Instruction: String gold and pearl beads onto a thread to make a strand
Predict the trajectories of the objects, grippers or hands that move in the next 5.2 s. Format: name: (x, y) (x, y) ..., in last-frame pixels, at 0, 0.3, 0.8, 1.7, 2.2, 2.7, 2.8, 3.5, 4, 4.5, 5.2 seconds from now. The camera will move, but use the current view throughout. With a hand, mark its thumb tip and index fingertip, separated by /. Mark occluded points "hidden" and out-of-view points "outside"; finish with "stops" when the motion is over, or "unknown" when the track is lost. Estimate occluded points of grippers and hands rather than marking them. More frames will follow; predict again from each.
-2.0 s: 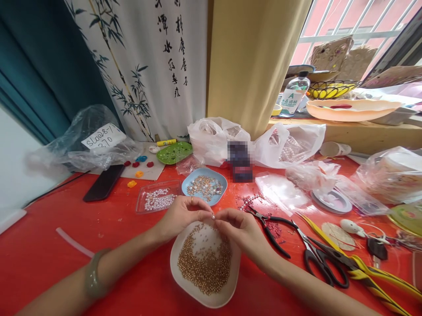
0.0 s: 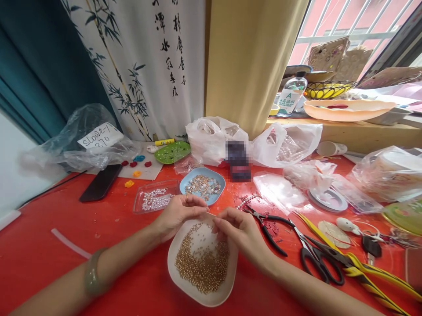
thread strung with pearl and gold beads: (243, 204) (243, 204) (242, 203) (243, 203) (242, 204) (243, 203) (242, 204) (241, 204) (239, 205) (239, 206) (230, 210)
left hand: (206, 210)/(204, 206) (207, 210)/(206, 209) (209, 211)/(207, 211) (176, 192)/(178, 191) (162, 191)/(163, 192) (161, 191)/(162, 192) (163, 189)/(164, 190) (205, 218)/(203, 215) (205, 222)/(206, 221) (207, 221)/(207, 223) (170, 185)/(172, 186)
right hand: (215, 219)/(216, 230) (214, 222)/(216, 231) (214, 222)/(216, 232) (211, 221)/(211, 229) (211, 224)/(211, 231) (211, 223)/(210, 230) (211, 223)/(211, 230) (212, 230)/(214, 239) (214, 234)/(213, 241) (208, 229)/(205, 229) (227, 198)/(224, 199)

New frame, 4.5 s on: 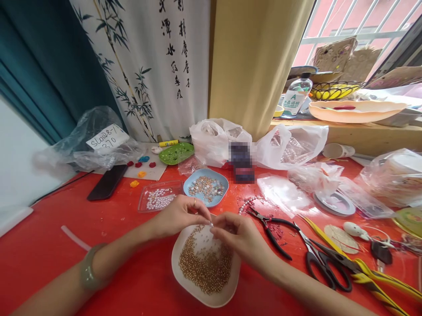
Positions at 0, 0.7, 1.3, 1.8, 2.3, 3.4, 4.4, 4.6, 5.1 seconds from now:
thread strung with pearl and gold beads: (243, 207) (234, 212) (230, 211) (235, 206) (233, 209) (241, 211) stops
left hand: (211, 222)/(211, 224) (174, 185)/(175, 187) (201, 228)/(207, 235) (199, 230)/(201, 238) unknown
right hand: (211, 230)/(209, 230) (231, 199)/(227, 201) (233, 195)/(230, 200) (236, 191)/(233, 195) (231, 196)/(229, 200) (222, 235)/(224, 246) (217, 230)/(216, 241) (213, 228)/(212, 238) (212, 228)/(212, 237)

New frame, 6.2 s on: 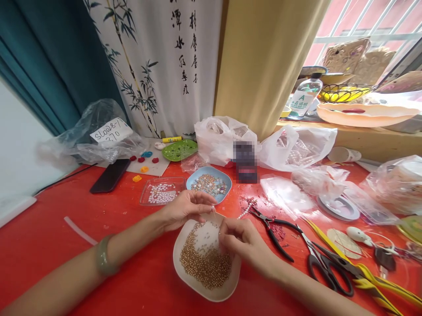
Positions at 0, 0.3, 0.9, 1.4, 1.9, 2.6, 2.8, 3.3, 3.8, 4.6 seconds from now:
thread strung with pearl and gold beads: (244, 212) (244, 212) (245, 212) (241, 217) (251, 205) (239, 191) (231, 188) (226, 183) (230, 181) (232, 184)
left hand: (214, 210)/(214, 204) (214, 210)/(212, 206) (216, 219)/(215, 215) (219, 209)/(218, 211) (247, 204)/(253, 200) (233, 165)/(230, 166) (222, 159)/(218, 160) (217, 157)/(213, 158) (216, 160)/(215, 160) (220, 165)/(219, 166)
right hand: (225, 241)/(225, 248) (225, 240)/(225, 248) (223, 234)/(224, 240) (223, 219)/(220, 221) (253, 189)/(247, 197) (242, 187)/(226, 195) (236, 194)/(225, 201) (236, 201)/(227, 203) (244, 197)/(239, 204) (246, 199)/(250, 209)

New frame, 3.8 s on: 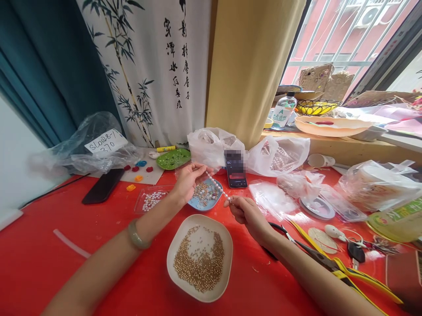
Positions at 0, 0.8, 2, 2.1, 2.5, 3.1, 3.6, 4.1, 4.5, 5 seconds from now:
thread strung with pearl and gold beads: (219, 186) (222, 189) (224, 194) (225, 194) (226, 194) (227, 196) (228, 198) (228, 198) (234, 207) (232, 201)
left hand: (206, 168)/(205, 168) (211, 172)/(209, 173) (216, 177)/(214, 178) (216, 177)/(214, 178) (219, 179)/(217, 181) (221, 181)/(218, 183) (224, 183)/(220, 185) (226, 185)/(222, 187) (227, 185)/(222, 188) (229, 187)/(224, 190)
right hand: (232, 201)/(227, 208) (234, 203)/(237, 211) (232, 206)/(236, 212) (232, 204)/(237, 212) (233, 205)/(234, 212) (233, 204)/(231, 211) (234, 204)/(230, 211) (234, 201)/(227, 207) (234, 203)/(233, 210) (233, 202)/(233, 209)

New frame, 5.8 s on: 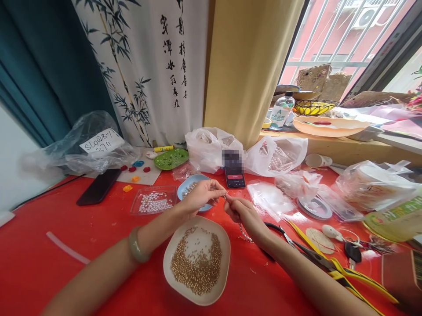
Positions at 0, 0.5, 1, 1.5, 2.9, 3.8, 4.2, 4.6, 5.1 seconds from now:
thread strung with pearl and gold beads: (237, 219) (233, 206) (233, 202) (236, 212) stops
left hand: (228, 192)/(224, 194) (231, 191)/(225, 193) (229, 190)/(225, 193) (225, 188)/(223, 191) (167, 191)/(168, 191) (170, 195)/(171, 196) (205, 216)/(203, 211) (205, 217)/(202, 214) (206, 218)/(203, 216)
right hand: (229, 201)/(229, 211) (231, 197)/(227, 205) (233, 200)/(231, 206) (231, 197)/(227, 206) (208, 222)/(208, 222) (201, 231)/(204, 234) (208, 221)/(207, 232) stops

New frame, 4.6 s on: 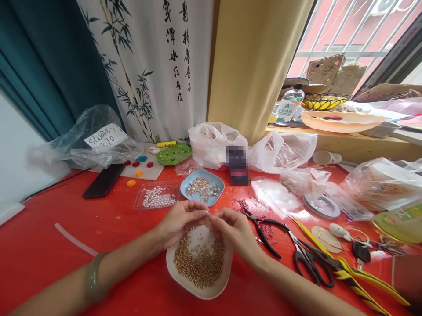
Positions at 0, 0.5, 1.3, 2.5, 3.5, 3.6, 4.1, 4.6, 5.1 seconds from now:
thread strung with pearl and gold beads: (242, 205) (243, 206) (240, 205) (221, 217) (253, 235) stops
left hand: (209, 212)/(206, 209) (210, 214)/(207, 211) (209, 214)/(212, 217) (197, 232)/(201, 236) (206, 215)/(204, 213) (206, 215)/(204, 213) (207, 217)/(205, 216) (208, 217)/(205, 217) (207, 221)/(207, 217)
right hand: (210, 216)/(213, 229) (210, 216)/(212, 228) (208, 221)/(210, 215) (217, 207)/(217, 209) (209, 228)/(215, 235) (209, 229)/(215, 236) (208, 229)/(213, 235) (208, 229)/(213, 235) (206, 227)/(210, 232)

